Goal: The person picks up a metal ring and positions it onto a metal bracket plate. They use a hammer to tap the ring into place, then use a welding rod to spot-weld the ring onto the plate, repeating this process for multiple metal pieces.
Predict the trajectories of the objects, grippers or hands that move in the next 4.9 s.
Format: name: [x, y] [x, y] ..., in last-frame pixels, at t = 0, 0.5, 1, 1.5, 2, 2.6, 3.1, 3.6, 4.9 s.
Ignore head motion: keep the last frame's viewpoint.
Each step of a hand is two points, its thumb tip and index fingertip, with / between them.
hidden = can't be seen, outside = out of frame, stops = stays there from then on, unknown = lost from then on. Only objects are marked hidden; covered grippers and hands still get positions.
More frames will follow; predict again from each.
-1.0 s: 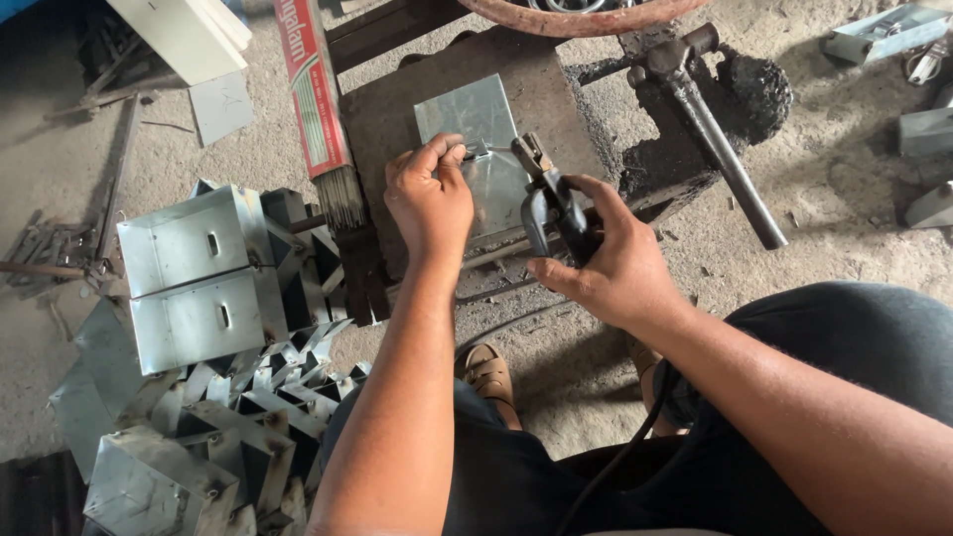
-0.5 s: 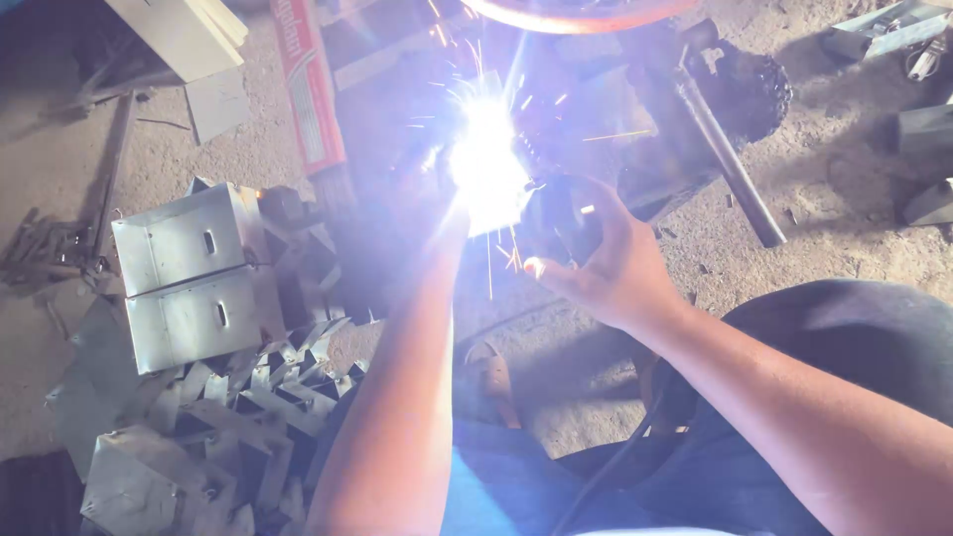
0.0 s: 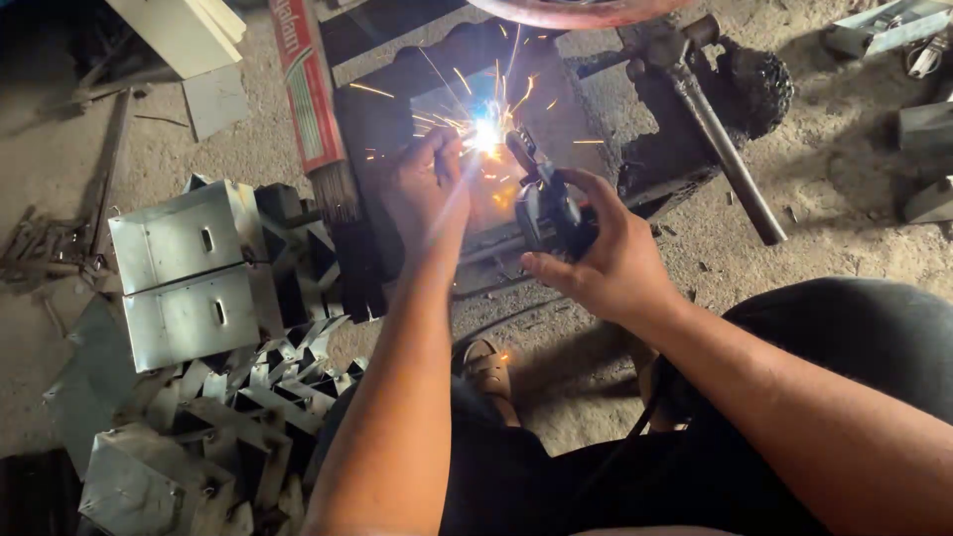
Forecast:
rectangular metal box with ring latch: [476, 152] [475, 152] [474, 152] [460, 181] [444, 186] [462, 172] [440, 188] stops
black welding electrode holder with rod: [548, 205] [563, 190] [578, 173] [625, 130] [679, 103] [655, 127] [524, 222] [523, 229] [533, 221]
left hand: [451, 148]/[452, 136] [448, 138]/[452, 131] [452, 144]/[453, 137] [503, 223]/[403, 198] [397, 248]/[432, 219] [422, 266]/[410, 212] [411, 265]/[335, 179] [547, 360]/[537, 314] [546, 355]/[538, 314]
right hand: [525, 262]/[561, 174] [526, 253]/[562, 169] [547, 227]/[590, 142] [596, 181]/[636, 106] [657, 143]/[695, 76] [637, 151]/[665, 90] [512, 269]/[532, 196] [505, 277]/[532, 195] [525, 264]/[538, 198]

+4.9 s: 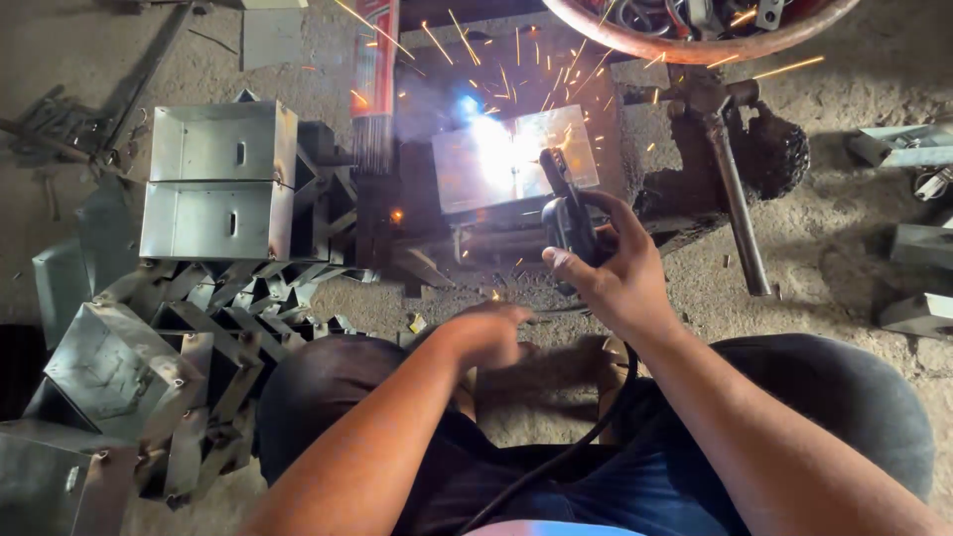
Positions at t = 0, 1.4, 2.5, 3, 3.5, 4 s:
black welding electrode holder with rod: [569, 217] [526, 213] [529, 215] [530, 215] [630, 116] [933, 430]
left hand: [532, 356]/[533, 317] [549, 365]/[556, 324] [549, 364]/[566, 339] [549, 364]/[564, 339] [554, 321]/[557, 279] [437, 233]/[419, 120]
right hand: [551, 255]/[578, 198] [532, 254]/[541, 197] [535, 249]/[542, 194] [537, 248]/[548, 194] [648, 178]/[670, 109] outside/[952, 386]

